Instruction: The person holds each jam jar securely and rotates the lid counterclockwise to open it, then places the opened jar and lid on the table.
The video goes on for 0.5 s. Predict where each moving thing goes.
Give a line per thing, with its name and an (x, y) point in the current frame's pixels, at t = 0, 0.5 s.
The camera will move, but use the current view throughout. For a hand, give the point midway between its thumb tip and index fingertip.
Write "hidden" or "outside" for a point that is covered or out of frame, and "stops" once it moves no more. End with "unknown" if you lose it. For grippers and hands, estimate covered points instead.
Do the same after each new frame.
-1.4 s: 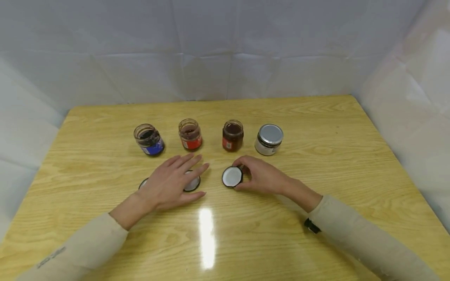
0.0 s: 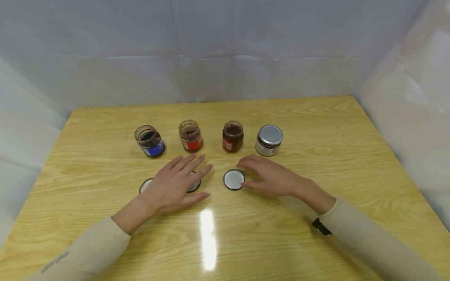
left hand: (205, 178) (211, 169)
right hand: (233, 174) (249, 160)

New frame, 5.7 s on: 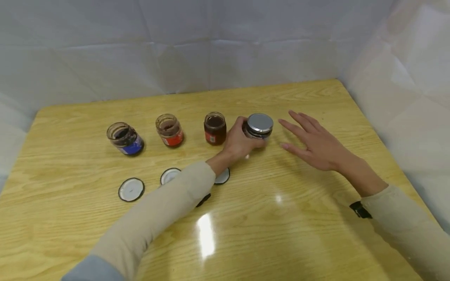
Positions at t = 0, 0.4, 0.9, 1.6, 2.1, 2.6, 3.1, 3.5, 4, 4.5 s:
white-labeled jam jar: (257, 133) (262, 133) (252, 139) (231, 150) (223, 157) (221, 158) (219, 160) (218, 162) (217, 168) (216, 166)
silver metal jar lid: (260, 122) (264, 120) (254, 122) (237, 133) (233, 147) (230, 149) (231, 153) (229, 156) (229, 162) (229, 160)
left hand: (252, 131) (256, 130) (247, 135) (228, 144) (223, 155) (223, 156) (221, 160) (219, 160) (220, 165) (219, 165)

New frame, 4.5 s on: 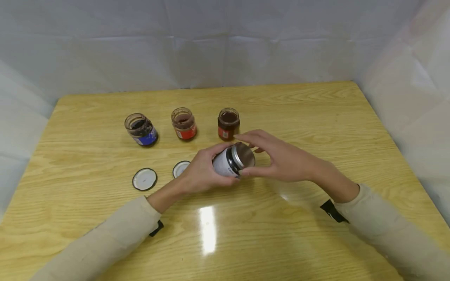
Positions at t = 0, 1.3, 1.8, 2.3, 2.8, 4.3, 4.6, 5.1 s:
white-labeled jam jar: (230, 162) (233, 166) (232, 169) (233, 170) (233, 171) (232, 175) stops
silver metal jar lid: (244, 155) (246, 160) (246, 163) (248, 164) (247, 167) (247, 171) stops
left hand: (232, 161) (235, 167) (234, 169) (235, 171) (234, 171) (235, 176) stops
right hand: (232, 154) (235, 158) (234, 164) (236, 161) (234, 167) (236, 170) (237, 173) (236, 168)

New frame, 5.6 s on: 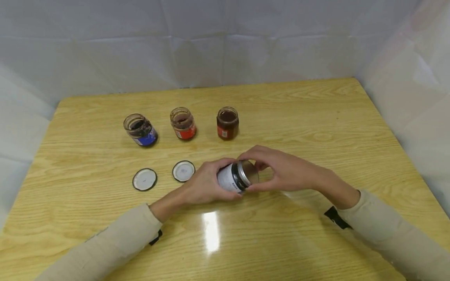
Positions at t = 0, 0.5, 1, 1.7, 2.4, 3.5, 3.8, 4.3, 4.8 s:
white-labeled jam jar: (233, 176) (233, 176) (235, 168) (247, 156) (258, 146) (262, 142) (264, 140) (267, 133) (269, 129)
silver metal jar lid: (248, 173) (251, 171) (255, 165) (274, 159) (285, 161) (287, 163) (289, 164) (288, 164) (284, 165)
left hand: (235, 178) (235, 177) (234, 169) (244, 156) (253, 145) (256, 141) (257, 139) (260, 133) (262, 130)
right hand: (236, 174) (239, 173) (247, 165) (265, 159) (275, 160) (277, 163) (278, 164) (278, 164) (274, 166)

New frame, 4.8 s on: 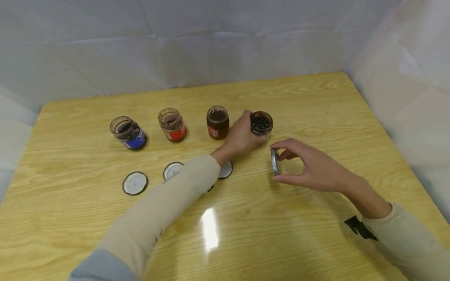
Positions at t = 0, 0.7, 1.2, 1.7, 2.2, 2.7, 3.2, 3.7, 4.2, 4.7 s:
silver metal jar lid: (275, 162) (279, 161) (283, 160) (284, 159) (281, 161) (275, 163) stops
left hand: (253, 127) (254, 125) (258, 118) (258, 121) (249, 138) (240, 156) (236, 162) (231, 165) (226, 163) (223, 166)
right hand: (265, 164) (269, 161) (273, 160) (274, 159) (273, 160) (267, 162) stops

